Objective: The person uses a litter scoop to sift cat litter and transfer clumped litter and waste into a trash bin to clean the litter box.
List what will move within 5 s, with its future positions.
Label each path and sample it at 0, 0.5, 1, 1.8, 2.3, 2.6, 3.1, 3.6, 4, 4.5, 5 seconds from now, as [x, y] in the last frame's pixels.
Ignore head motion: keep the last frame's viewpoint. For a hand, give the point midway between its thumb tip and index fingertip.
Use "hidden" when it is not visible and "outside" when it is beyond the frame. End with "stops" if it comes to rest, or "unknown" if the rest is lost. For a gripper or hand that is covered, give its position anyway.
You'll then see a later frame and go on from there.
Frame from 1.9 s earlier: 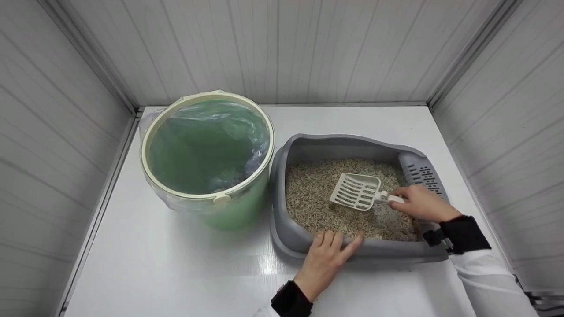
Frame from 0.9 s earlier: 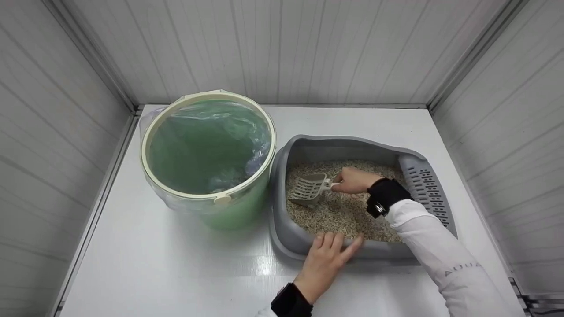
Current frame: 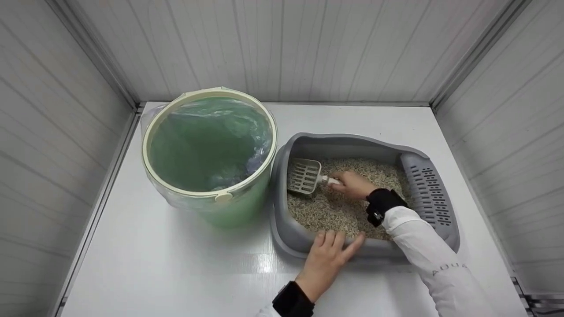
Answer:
white slotted litter scoop: [308, 177] [309, 175] [310, 174] [311, 174] [312, 176] [318, 182] [310, 179] [309, 180] [310, 173] [317, 166] [327, 165]
right hand: [325, 181] [325, 181] [325, 184] [325, 184] [329, 188] [336, 192] [324, 188] [320, 191] [322, 188] [336, 186] [350, 185]

